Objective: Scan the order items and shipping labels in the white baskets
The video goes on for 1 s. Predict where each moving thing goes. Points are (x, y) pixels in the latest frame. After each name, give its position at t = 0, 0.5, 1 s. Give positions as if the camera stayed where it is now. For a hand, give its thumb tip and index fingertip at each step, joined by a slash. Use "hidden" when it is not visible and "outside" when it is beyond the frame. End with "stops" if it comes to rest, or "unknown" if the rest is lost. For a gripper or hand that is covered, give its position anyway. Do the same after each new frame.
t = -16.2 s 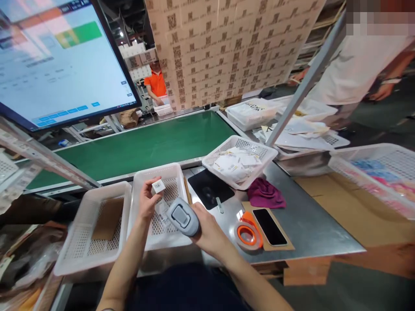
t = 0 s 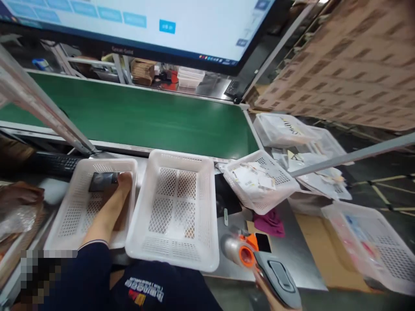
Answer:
gray handheld barcode scanner: (278, 278) (227, 244) (206, 247)
small packet with white label: hidden (134, 172) (171, 195)
left hand: (128, 179)/(129, 180) (120, 174)/(116, 175) (142, 178)/(142, 178)
right hand: (251, 269)/(260, 261) (223, 256)/(214, 241) (217, 260)/(207, 244)

